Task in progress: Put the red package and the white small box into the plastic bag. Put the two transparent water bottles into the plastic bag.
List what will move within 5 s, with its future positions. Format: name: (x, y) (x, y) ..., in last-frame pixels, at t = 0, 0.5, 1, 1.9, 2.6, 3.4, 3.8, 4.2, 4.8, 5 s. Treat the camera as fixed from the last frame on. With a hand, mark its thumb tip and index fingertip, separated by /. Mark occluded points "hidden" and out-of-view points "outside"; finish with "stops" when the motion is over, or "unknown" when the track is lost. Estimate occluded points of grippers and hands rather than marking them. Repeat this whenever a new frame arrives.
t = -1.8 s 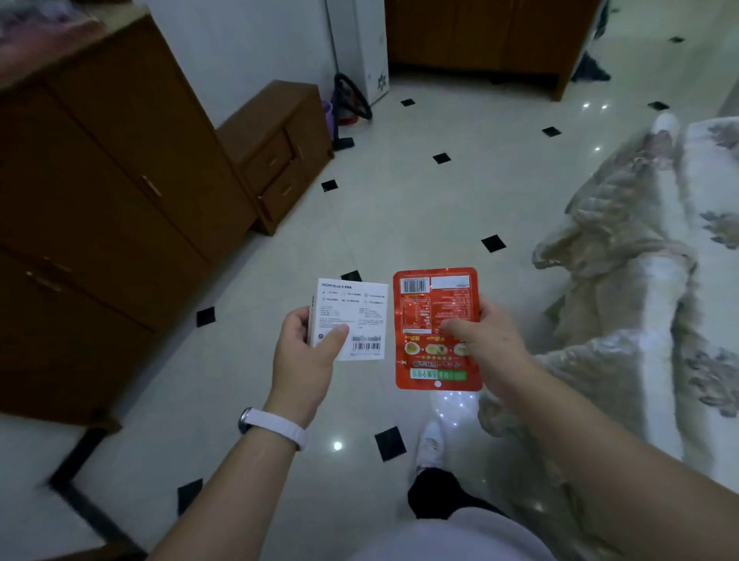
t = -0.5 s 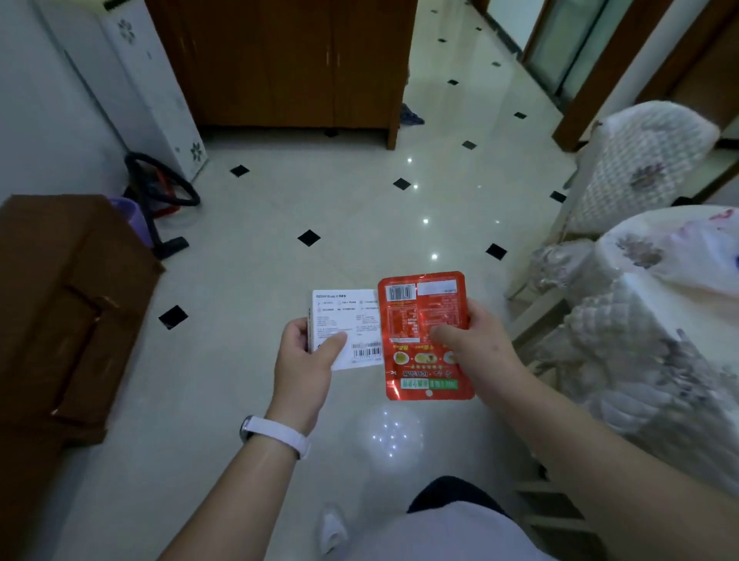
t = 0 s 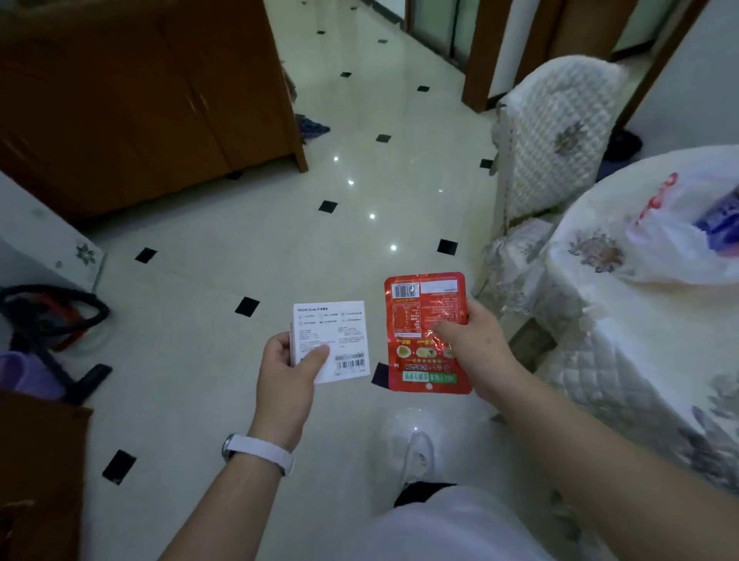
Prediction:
red snack package: (427, 332) (495, 216) (510, 167) outside outside (688, 233) (695, 245) stops
small white box: (330, 340) (410, 201) (448, 154) (653, 168) (708, 213) (686, 202) (696, 194) (692, 189) (692, 189) hidden
left hand: (322, 346)/(308, 336) (404, 196)/(396, 186) (439, 141)/(437, 133) (654, 151)/(661, 141) (706, 195)/(738, 186) (687, 175)/(708, 175) (676, 174)/(710, 171) (669, 187)/(707, 191) (608, 321)/(653, 347) (595, 386)/(633, 424)
right hand: (431, 319)/(433, 304) (502, 202)/(507, 187) (511, 147)/(520, 134) outside outside (698, 216)/(706, 210) (679, 224)/(679, 245) (678, 204)/(686, 236) (578, 346)/(595, 394) (550, 405)/(558, 461)

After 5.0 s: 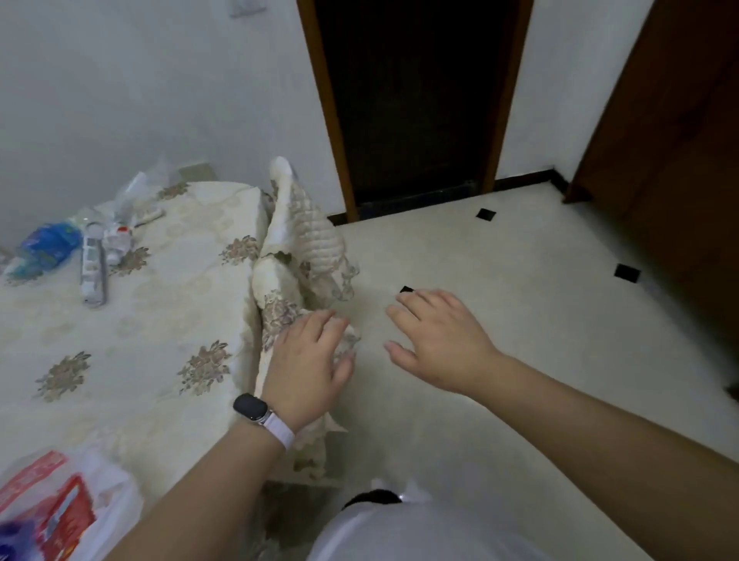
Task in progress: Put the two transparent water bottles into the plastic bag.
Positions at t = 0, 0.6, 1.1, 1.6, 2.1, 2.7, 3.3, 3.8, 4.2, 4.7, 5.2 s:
left hand: (349, 350)/(342, 324) (372, 214)/(370, 199) (361, 163)/(357, 151) (377, 100)/(371, 93) (348, 90)/(341, 85) (273, 82)/(267, 80) (209, 91)/(199, 93) (171, 115)/(160, 124) (139, 159)/(131, 172) (123, 200)/(122, 215) (108, 221)/(125, 231)
right hand: (392, 343)/(401, 318) (399, 207)/(407, 198) (384, 151)/(391, 147) (401, 87)/(403, 91) (367, 80)/(365, 79) (286, 70)/(284, 70) (220, 80)/(213, 83) (177, 101)/(168, 107) (137, 133)/(127, 143) (108, 170)/(99, 182) (103, 208)/(87, 222)

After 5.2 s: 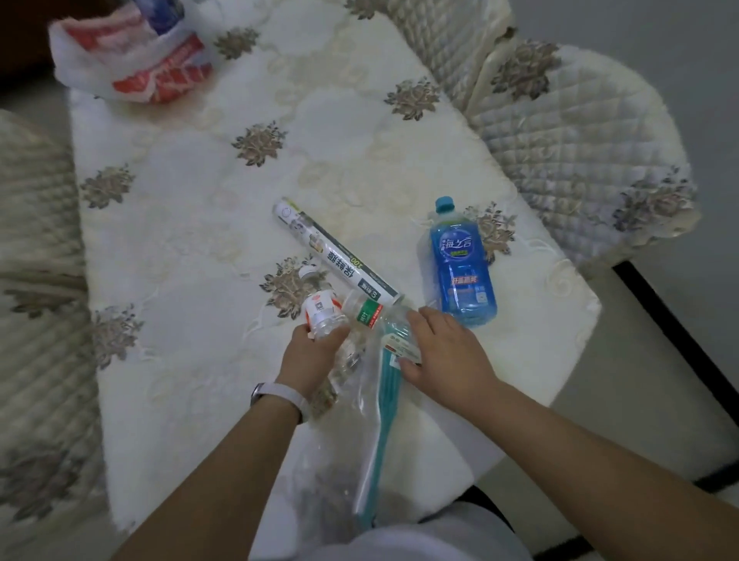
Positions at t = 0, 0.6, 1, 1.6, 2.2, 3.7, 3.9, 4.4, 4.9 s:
clear water bottle with red and white label: (330, 327) (307, 340) (151, 428) outside outside outside outside outside outside
clear bottle with green neck label: (393, 327) (386, 329) (263, 400) outside outside outside outside outside outside
left hand: (346, 324)/(326, 328) (324, 342)/(311, 337) (172, 451)/(157, 433) outside outside outside outside outside outside
right hand: (402, 365)/(412, 321) (389, 354)/(396, 305) (257, 440)/(264, 367) outside outside outside outside outside outside

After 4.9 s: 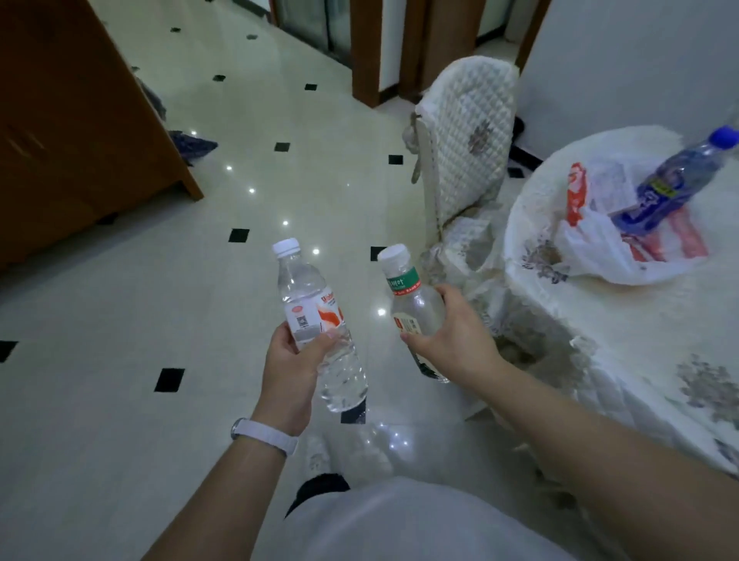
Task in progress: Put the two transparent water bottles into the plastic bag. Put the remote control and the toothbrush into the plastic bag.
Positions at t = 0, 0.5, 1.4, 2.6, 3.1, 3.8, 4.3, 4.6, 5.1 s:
clear water bottle with red and white label: (319, 326) (342, 206) (579, 145) (612, 214) (602, 218) (606, 213) (606, 213) hidden hidden
clear bottle with green neck label: (418, 315) (432, 232) (642, 208) (610, 236) (612, 235) (639, 233) (639, 233) hidden hidden
left hand: (338, 333)/(325, 319) (351, 204)/(345, 198) (596, 142)/(593, 130) (608, 204)/(620, 197) (605, 203)/(608, 200) (657, 222)/(689, 225) (698, 502)/outside outside outside
right hand: (400, 332)/(426, 291) (400, 228)/(444, 203) (625, 178)/(677, 184) (624, 212)/(638, 217) (629, 212)/(632, 224) (660, 232)/(689, 260) (693, 549)/outside outside outside

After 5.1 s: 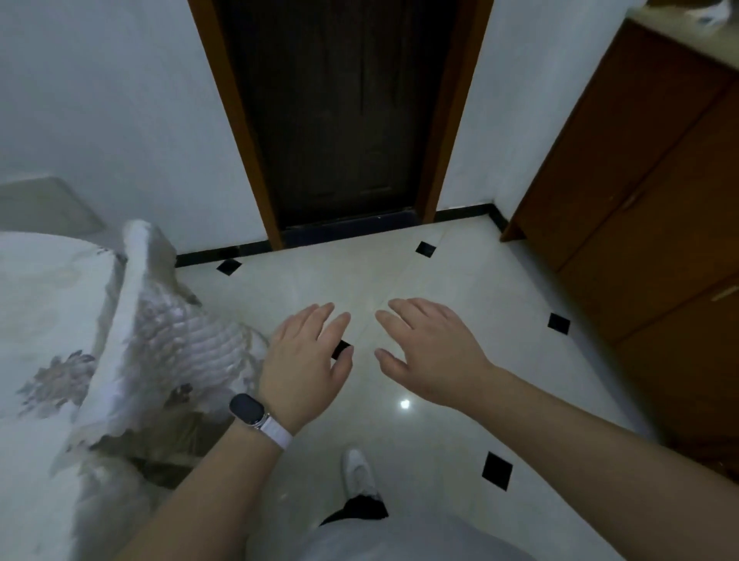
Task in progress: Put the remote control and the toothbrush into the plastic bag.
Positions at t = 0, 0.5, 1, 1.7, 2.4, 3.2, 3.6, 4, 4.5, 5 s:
left hand: (345, 349)/(339, 319) (322, 213)/(317, 197) (307, 127)/(296, 120) (195, 112)/(180, 106) (16, 121)/outside outside outside outside outside outside
right hand: (384, 353)/(390, 322) (348, 199)/(351, 179) (327, 113)/(322, 103) (216, 86)/(208, 82) (31, 89)/(28, 93) outside outside outside outside outside

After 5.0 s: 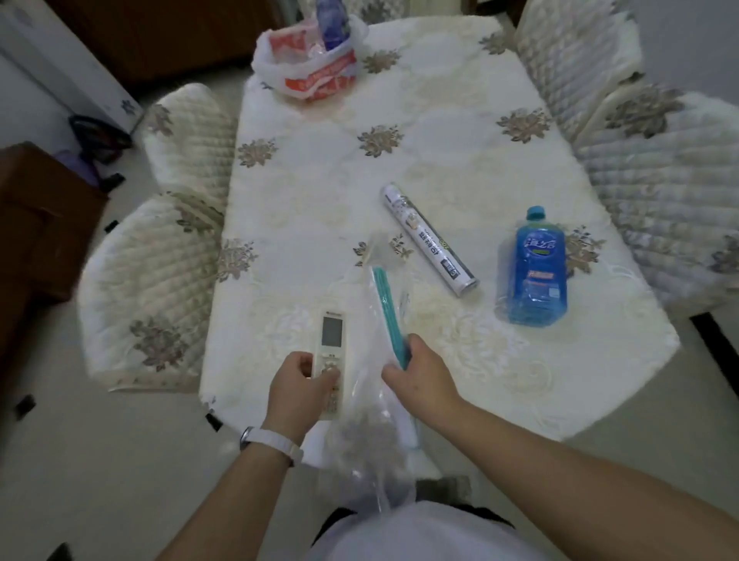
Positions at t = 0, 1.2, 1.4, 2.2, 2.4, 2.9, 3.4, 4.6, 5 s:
white remote control: (330, 361) outside outside outside outside outside outside (153, 18) (199, 14)
teal toothbrush in clear wrapper: (395, 335) outside outside outside outside outside (16, 106) outside outside
left hand: (334, 368)/(323, 364) outside outside outside outside outside outside (131, 6)/(133, 2) (178, 1)/outside
right hand: (387, 364)/(396, 355) outside outside outside outside outside (10, 125)/(13, 119) (142, 9)/(149, 3) outside

